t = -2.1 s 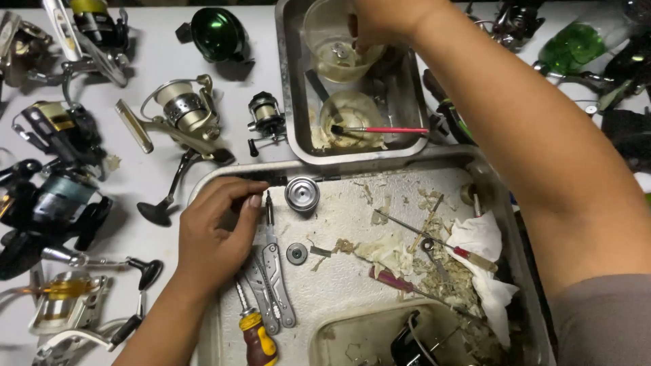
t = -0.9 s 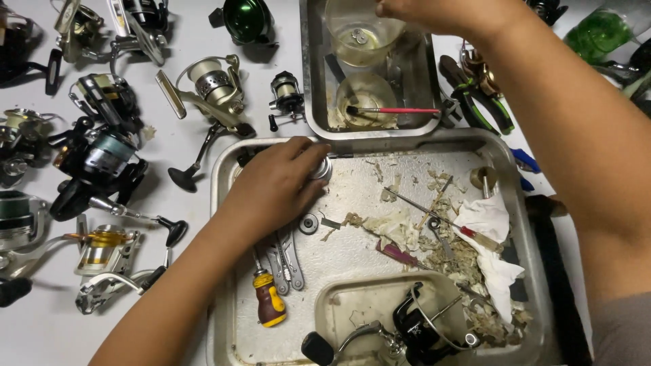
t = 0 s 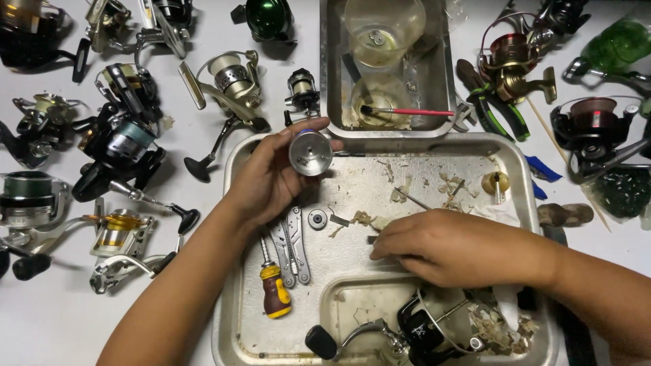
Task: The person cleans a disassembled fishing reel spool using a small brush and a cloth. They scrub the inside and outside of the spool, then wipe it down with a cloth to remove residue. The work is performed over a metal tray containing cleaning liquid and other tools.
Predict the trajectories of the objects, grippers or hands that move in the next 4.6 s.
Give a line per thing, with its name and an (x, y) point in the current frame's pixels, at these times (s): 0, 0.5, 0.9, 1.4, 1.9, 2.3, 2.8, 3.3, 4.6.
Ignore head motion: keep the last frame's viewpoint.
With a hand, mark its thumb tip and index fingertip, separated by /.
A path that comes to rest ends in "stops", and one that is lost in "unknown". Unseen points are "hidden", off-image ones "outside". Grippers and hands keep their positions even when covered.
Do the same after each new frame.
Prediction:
silver and blue reel spool: (310, 153) (306, 155) (305, 149) (348, 24) (348, 47) (362, 36) (378, 45) (374, 43) (380, 61)
small red-handled brush: (408, 112) (408, 112) (410, 112) outside (409, 17) (434, 3) (496, 10) (472, 17) (446, 73)
left hand: (289, 130)/(327, 123) (287, 128)/(322, 128) (288, 124)/(318, 123) outside/(356, 6) (325, 16)/(354, 26) (347, 19)/(354, 16) (361, 26)/(366, 30) (359, 33)/(369, 26) (381, 48)/(389, 37)
right hand: (400, 258)/(372, 257) (448, 152)/(433, 139) (422, 121)/(431, 122) outside (406, 19)/(404, 13) (436, 2)/outside (510, 10)/(505, 4) (486, 20)/(481, 15) (433, 74)/(428, 72)

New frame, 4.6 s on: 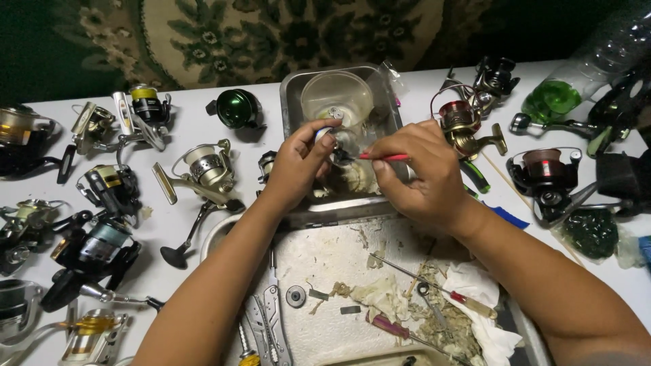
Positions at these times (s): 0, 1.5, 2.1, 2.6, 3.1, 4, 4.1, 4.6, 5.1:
silver and blue reel spool: (334, 143) (335, 145) (337, 143) (337, 143) (338, 145) (339, 148) (339, 146) (331, 135) (326, 129)
small red-handled brush: (384, 157) (368, 170) (379, 159) (375, 167) (376, 158) (380, 157) (380, 149) (376, 154) (371, 154)
left hand: (331, 134)/(339, 121) (325, 133)/(336, 117) (328, 136)/(335, 112) (322, 132)/(333, 113) (323, 133)/(338, 119) (322, 132)/(341, 124) (324, 129)/(343, 120) (334, 136)/(326, 110) (335, 141)/(317, 102)
right hand: (373, 159)/(369, 156) (363, 175)/(361, 172) (372, 166)/(367, 162) (373, 176)/(369, 175) (370, 171)/(367, 165) (377, 159)/(371, 153) (377, 158)/(372, 153) (371, 162)/(365, 163) (374, 154)/(368, 154)

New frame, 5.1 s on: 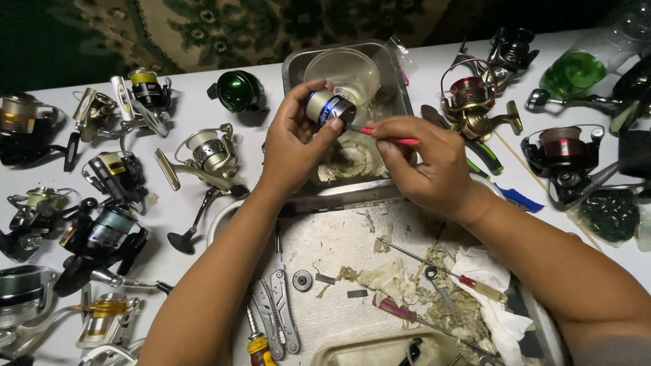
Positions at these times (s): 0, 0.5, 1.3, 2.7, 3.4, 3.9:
silver and blue reel spool: (331, 110) (339, 119) (345, 131) (303, 100) (328, 111) (337, 119)
small red-handled brush: (378, 135) (417, 129) (419, 125) (360, 75) (399, 107) (382, 129)
left hand: (340, 122)/(321, 81) (348, 138)/(336, 95) (346, 150)/(346, 104) (282, 95)/(295, 79) (308, 107)/(315, 96) (322, 114)/(325, 102)
right hand: (381, 135)/(375, 135) (418, 129)/(415, 125) (415, 123)/(411, 119) (353, 82)/(353, 80) (403, 108)/(397, 105) (377, 138)/(376, 135)

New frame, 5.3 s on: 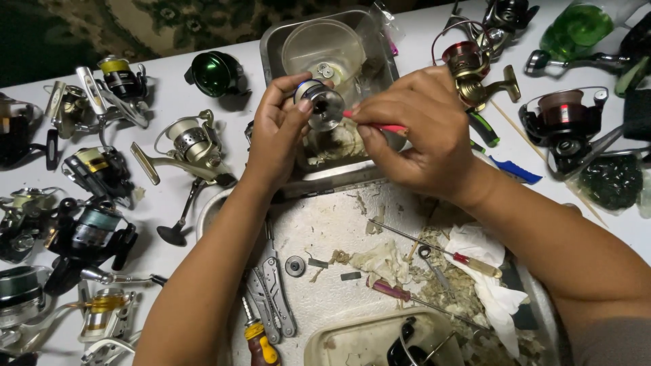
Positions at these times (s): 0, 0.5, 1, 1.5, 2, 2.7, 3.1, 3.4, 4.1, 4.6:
small red-handled brush: (364, 120) (362, 125) (363, 118) (367, 108) (366, 110) (359, 115) (364, 115) (361, 127) (368, 118) (407, 105)
left hand: (311, 103)/(311, 79) (306, 105)/(310, 81) (311, 104)/(306, 78) (321, 112)/(306, 79) (316, 107)/(300, 74) (305, 101)/(307, 76) (308, 99)/(313, 78) (311, 101)/(316, 81) (317, 105)/(317, 78) (332, 126)/(310, 67)
right hand: (359, 125)/(358, 120) (356, 131)/(354, 129) (356, 126)/(351, 125) (363, 114)/(358, 108) (361, 119)/(356, 114) (352, 129)/(347, 114) (358, 126)/(353, 114) (357, 132)/(351, 124) (365, 125)/(360, 121) (412, 98)/(404, 101)

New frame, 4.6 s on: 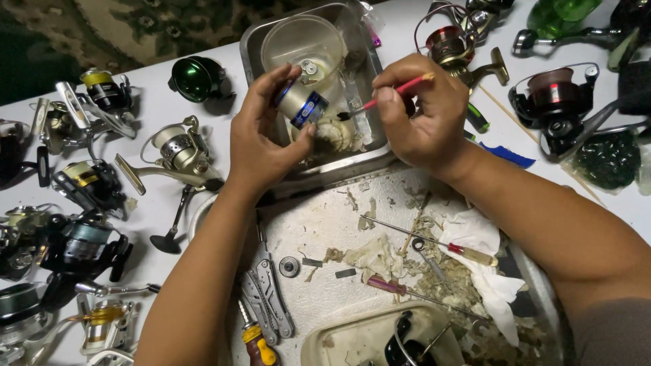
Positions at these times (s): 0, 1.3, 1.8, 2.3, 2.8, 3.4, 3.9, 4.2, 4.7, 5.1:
silver and blue reel spool: (300, 104) (314, 114) (309, 113) (309, 114) (314, 117) (312, 116) (278, 92) (273, 88) (277, 88) (280, 89)
small red-handled brush: (384, 98) (388, 92) (384, 94) (382, 97) (381, 97) (380, 98) (377, 101) (367, 107) (341, 115) (342, 102)
left hand: (313, 125)/(284, 66) (324, 136)/(303, 78) (319, 128)/(310, 87) (317, 129)/(309, 88) (323, 137)/(309, 87) (322, 136)/(298, 76) (281, 104)/(265, 63) (269, 96)/(257, 58) (279, 101)/(259, 58) (271, 94)/(263, 64)
right hand: (388, 90)/(382, 93) (385, 83)/(379, 84) (382, 87)/(375, 86) (379, 88)/(372, 87) (378, 88)/(371, 87) (378, 89)/(371, 87) (378, 95)/(371, 93) (366, 106)/(362, 103) (339, 120)/(332, 118) (336, 116)/(333, 109)

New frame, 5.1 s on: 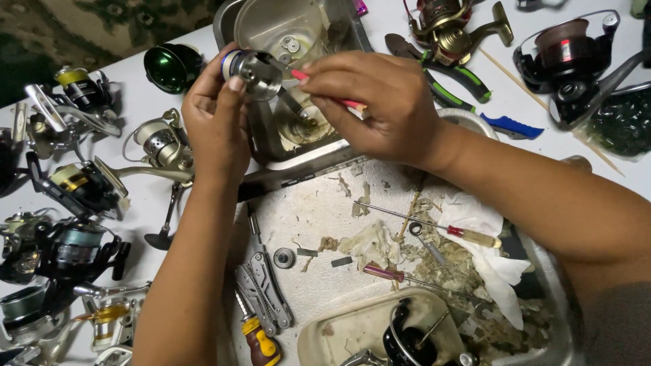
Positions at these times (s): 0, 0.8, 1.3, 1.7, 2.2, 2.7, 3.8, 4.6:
small red-handled brush: (313, 84) (312, 101) (311, 89) (311, 108) (328, 78) (319, 89) (320, 90) (319, 104)
left hand: (241, 80)/(233, 47) (249, 81)/(247, 53) (248, 82)/(247, 54) (252, 87)/(244, 46) (267, 95)/(236, 43) (271, 97)/(228, 41) (261, 99)/(216, 40) (262, 99)/(217, 42)
right hand: (308, 100)/(303, 93) (304, 106)/(297, 98) (304, 107)/(293, 98) (310, 113)/(299, 111) (320, 84)/(315, 78) (310, 97)/(305, 87) (316, 102)/(301, 85) (312, 111)/(304, 101)

